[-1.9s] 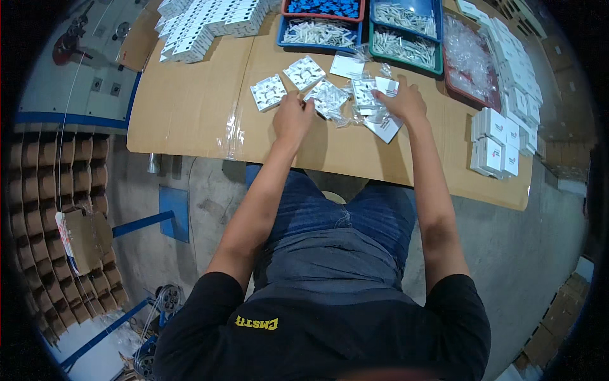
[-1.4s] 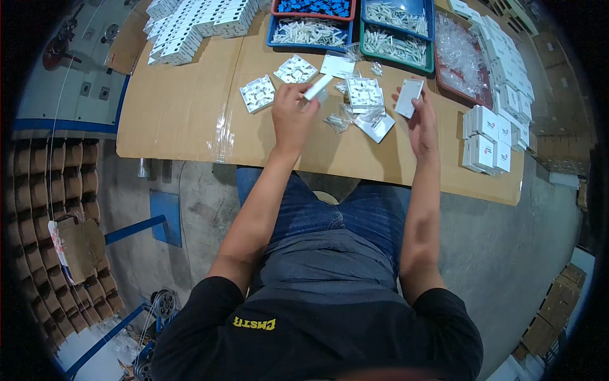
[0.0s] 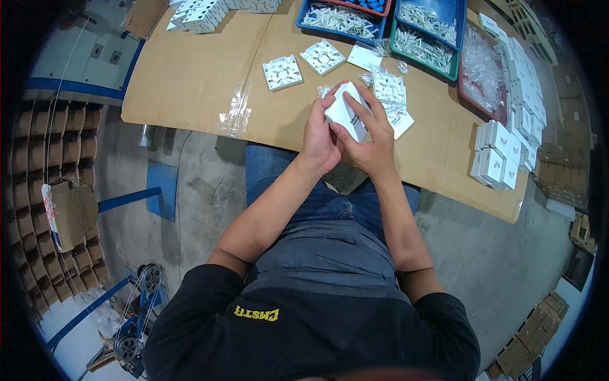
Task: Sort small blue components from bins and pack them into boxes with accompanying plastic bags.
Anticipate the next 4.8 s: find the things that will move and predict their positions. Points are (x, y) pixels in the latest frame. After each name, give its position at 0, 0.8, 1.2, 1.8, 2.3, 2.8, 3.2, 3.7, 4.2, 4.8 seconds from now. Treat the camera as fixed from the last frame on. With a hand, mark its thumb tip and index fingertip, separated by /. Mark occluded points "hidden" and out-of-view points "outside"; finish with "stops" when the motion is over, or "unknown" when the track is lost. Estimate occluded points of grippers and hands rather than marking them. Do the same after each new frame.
white square plastic base: (336, 115) (350, 123) (354, 127) (358, 123) (365, 129) (354, 184) (488, 167) (491, 163) hidden hidden
white square cover with logo: (348, 111) (360, 128) (362, 134) (362, 131) (371, 135) (369, 181) (497, 168) stops
white square cover with logo: (400, 122) (400, 122) (400, 122) (400, 122) (400, 122) (400, 122) (400, 122) (400, 122) (400, 122) (430, 139)
left hand: (328, 97)/(348, 83) (356, 140)/(357, 114) (357, 143)/(360, 121) (354, 139)/(352, 106) (356, 139)/(357, 118) (363, 169)/(370, 129) (370, 145)/(371, 138) (360, 154)/(362, 149) (284, 90)/(266, 76) (285, 87)/(265, 62)
right hand: (334, 128)/(345, 95) (368, 128)/(365, 104) (366, 134)/(370, 115) (365, 140)/(369, 117) (371, 143)/(375, 124) (369, 204)/(369, 151) (475, 168)/(492, 168) (483, 161)/(499, 168) (418, 132)/(431, 123) (432, 143)/(435, 126)

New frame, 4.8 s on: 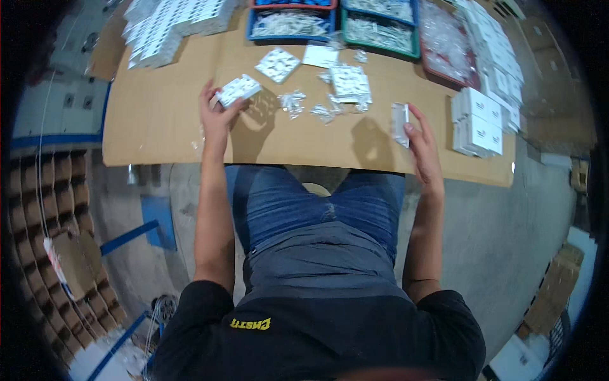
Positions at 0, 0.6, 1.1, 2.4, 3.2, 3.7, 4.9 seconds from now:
white square plastic base: (238, 91) (312, 139) (346, 192) (305, 148) (304, 150) stops
white square cover with logo: (401, 125) (376, 117) (368, 116) (372, 128) (315, 154) stops
left hand: (248, 103)/(226, 82) (275, 106)/(295, 96) (350, 139)/(356, 137) (280, 126)/(319, 128) (293, 128)/(322, 126) (292, 129)/(320, 129) (302, 142)/(323, 139)
right hand: (404, 128)/(405, 109) (403, 117)/(362, 96) (393, 119)/(355, 106) (405, 122)/(369, 102) (314, 175)/(308, 140) (311, 176)/(305, 142) (318, 179)/(307, 147)

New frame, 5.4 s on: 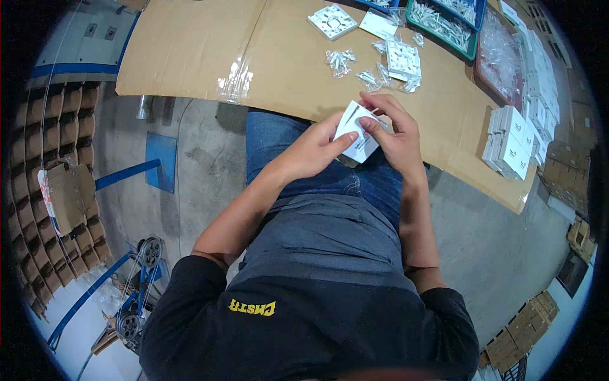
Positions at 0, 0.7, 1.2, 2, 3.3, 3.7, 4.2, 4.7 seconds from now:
white square plastic base: (354, 130) (349, 126) (348, 119) (348, 120) (366, 113) (365, 111) (404, 141) (528, 145)
white square cover with logo: (362, 133) (358, 126) (357, 120) (356, 121) (372, 122) (370, 124) (434, 143) (538, 149)
left hand: (356, 133)/(362, 119) (336, 103)/(362, 112) (333, 103)/(365, 111) (345, 117)/(359, 118) (356, 127)/(355, 105) (354, 118)/(351, 102) (364, 106)/(369, 95) (365, 133)/(370, 120)
right hand: (363, 121)/(361, 97) (354, 148)/(356, 102) (353, 143)/(355, 103) (354, 145)/(350, 107) (372, 131)/(374, 107) (370, 136)/(373, 106) (400, 161)/(416, 122) (526, 137)/(535, 144)

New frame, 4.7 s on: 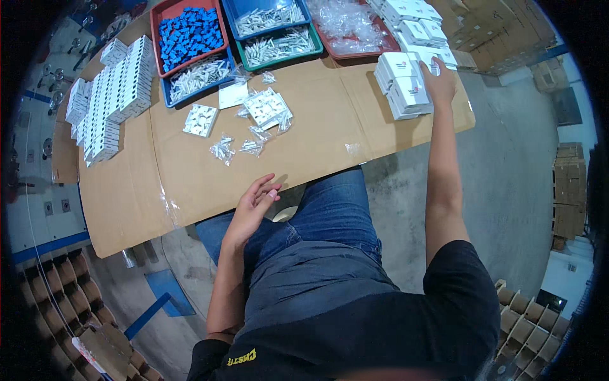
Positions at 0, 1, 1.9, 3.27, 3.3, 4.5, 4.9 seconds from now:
white square plastic base: (200, 120) (206, 119) (185, 133) (226, 174) (228, 175) (217, 169) (217, 168)
white square cover with logo: (233, 94) (233, 94) (227, 94) (263, 111) (263, 111) (259, 116) (247, 122)
left hand: (273, 191)/(274, 175) (201, 124)/(186, 130) (180, 150)/(172, 133) (191, 168)/(228, 147) (192, 168)/(229, 148) (189, 176)/(205, 144) (193, 174)/(203, 143)
right hand: (420, 63)/(434, 59) (271, 97)/(278, 85) (244, 81)/(242, 80) (276, 93)/(239, 113) (275, 95)/(239, 113) (282, 96)/(240, 106) (244, 136)/(238, 119)

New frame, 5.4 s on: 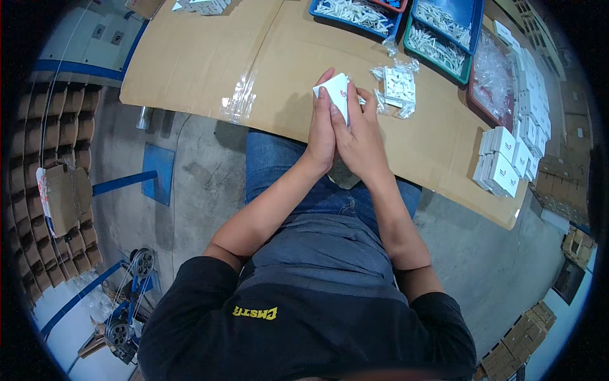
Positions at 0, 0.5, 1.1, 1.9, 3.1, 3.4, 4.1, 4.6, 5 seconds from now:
white square plastic base: (325, 96) (341, 114) (344, 117) (349, 117) (366, 110) (374, 123) (382, 119) (372, 178) (508, 187)
white square cover with logo: (336, 99) (356, 116) (360, 119) (364, 125) (376, 123) (379, 135) (387, 128) (394, 175) (516, 188)
left hand: (320, 89)/(335, 72) (331, 87)/(363, 93) (335, 90)/(366, 98) (348, 107)/(368, 111) (356, 125)/(357, 108) (360, 134)/(361, 99) (371, 127)/(370, 109) (375, 146)/(379, 148) (362, 134)/(366, 132)
right hand: (331, 111)/(354, 86) (348, 150)/(350, 98) (348, 148)/(350, 104) (352, 154)/(351, 112) (383, 132)/(384, 115) (378, 144)/(379, 122) (383, 137)/(386, 123) (383, 198)/(388, 156) (502, 184)/(514, 188)

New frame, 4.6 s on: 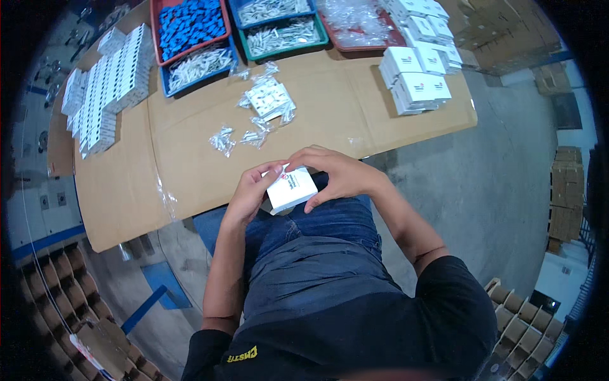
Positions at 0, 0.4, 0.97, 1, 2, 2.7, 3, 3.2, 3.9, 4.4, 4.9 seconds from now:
white square plastic base: (292, 194) (438, 94) (437, 88) (437, 88) hidden hidden hidden hidden hidden hidden hidden
white square cover with logo: (291, 188) (442, 91) (438, 84) stops
white square plastic base: (269, 99) (269, 99) (269, 99) (269, 99) (232, 103) (239, 156) (233, 165) (230, 162) (215, 161) stops
white square cover with logo: hidden hidden hidden hidden (290, 81) (291, 96) (283, 104) (278, 112) (230, 156) stops
left hand: (278, 166)/(287, 163) (262, 164)/(269, 157) (262, 160)/(265, 153) (260, 158)/(263, 151) (207, 104)/(215, 100) (210, 147)/(236, 125) (205, 153)/(234, 131) (204, 155)/(228, 130) (205, 160)/(215, 130) stops
right hand: (310, 205)/(288, 168) (431, 95)/(446, 90) (416, 86)/(426, 82) (408, 86)/(415, 81) (303, 76)/(301, 80) (304, 80)/(274, 84) (299, 85)/(262, 89) (292, 88)/(260, 87) (226, 178)/(223, 138) (225, 178)/(221, 138) (227, 182)/(219, 142)

